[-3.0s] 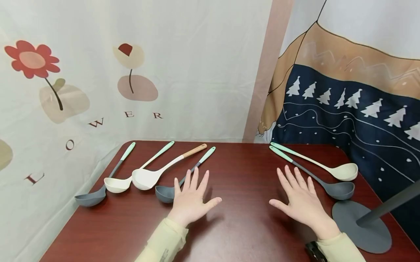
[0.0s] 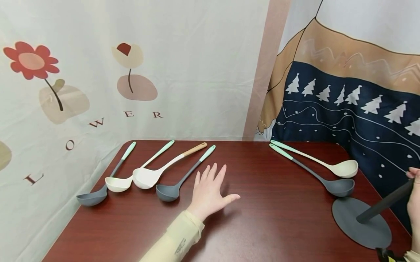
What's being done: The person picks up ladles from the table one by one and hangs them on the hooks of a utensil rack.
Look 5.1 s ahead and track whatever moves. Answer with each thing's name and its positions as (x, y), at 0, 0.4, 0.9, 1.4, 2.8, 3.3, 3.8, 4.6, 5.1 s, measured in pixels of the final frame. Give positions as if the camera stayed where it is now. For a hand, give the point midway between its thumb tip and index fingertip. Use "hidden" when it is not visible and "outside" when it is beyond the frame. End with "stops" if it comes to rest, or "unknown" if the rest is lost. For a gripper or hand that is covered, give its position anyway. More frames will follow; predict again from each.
dark grey utensil rack: (400, 193) (402, 192) (395, 187) (377, 176) (278, 129) (258, 127) (248, 125) (243, 126) (243, 126)
left hand: (226, 180) (231, 177) (234, 175) (237, 176) (250, 163) (248, 154) (242, 152) (238, 153) (238, 153)
right hand: (409, 167) (408, 169) (403, 163) (380, 156) (267, 127) (247, 126) (237, 126) (232, 128) (233, 127)

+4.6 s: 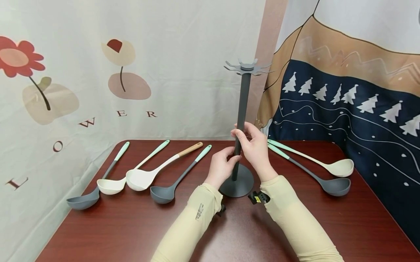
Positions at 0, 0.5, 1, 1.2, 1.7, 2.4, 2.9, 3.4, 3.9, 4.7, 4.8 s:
grey ladle with mint handle: (183, 174) (183, 174) (183, 174) (183, 174) (183, 174) (183, 174) (183, 174) (185, 173) (186, 173) (194, 167) (195, 166)
left hand: (235, 154) (235, 153) (229, 155) (224, 156) (208, 155) (200, 157) (193, 165) (191, 166) (188, 167) (193, 163) (195, 162)

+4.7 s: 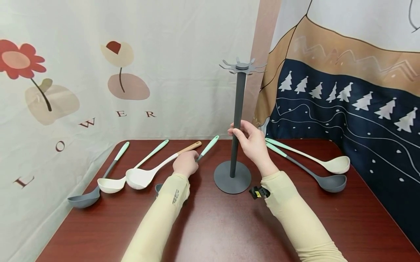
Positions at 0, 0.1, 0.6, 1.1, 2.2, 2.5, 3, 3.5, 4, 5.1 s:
grey ladle with mint handle: (192, 165) (193, 164) (199, 159) (205, 151) (207, 138) (207, 134) (207, 127) (207, 123) (211, 121) (217, 121)
left hand: (191, 161) (193, 160) (197, 156) (201, 149) (203, 137) (203, 132) (203, 126) (204, 121) (207, 118) (214, 118)

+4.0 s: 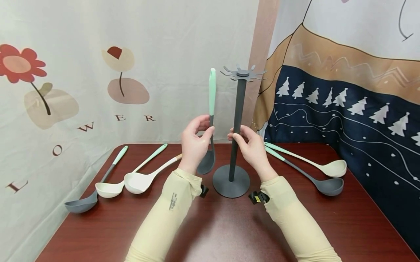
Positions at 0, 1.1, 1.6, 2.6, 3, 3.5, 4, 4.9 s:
grey ladle with mint handle: (211, 124) (217, 124) (220, 126) (223, 126) (225, 126) stops
left hand: (207, 122) (214, 122) (216, 124) (217, 125) (219, 125) (213, 128) (205, 134) (194, 141)

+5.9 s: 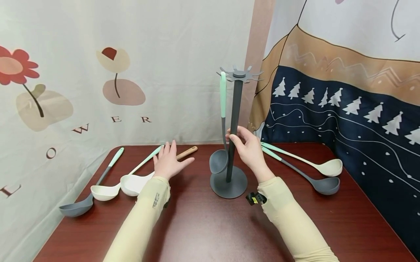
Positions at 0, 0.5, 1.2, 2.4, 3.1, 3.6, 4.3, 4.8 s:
white ladle with wooden handle: (159, 169) (159, 169) (159, 169) (162, 166) (163, 167) (166, 165) (171, 163) (175, 160)
left hand: (177, 149) (172, 154) (170, 163) (162, 166) (163, 166) (166, 164) (171, 161) (174, 158)

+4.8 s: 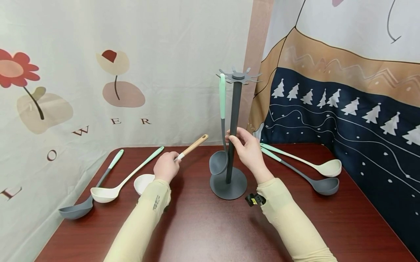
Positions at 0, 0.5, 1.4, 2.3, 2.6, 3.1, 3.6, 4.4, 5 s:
white ladle with wooden handle: (175, 162) (177, 159) (180, 155) (182, 153) (184, 153) (188, 153) (191, 151) (198, 149) (203, 145)
left hand: (174, 160) (177, 157) (179, 151) (180, 149) (182, 149) (184, 150) (188, 149) (196, 147) (200, 143)

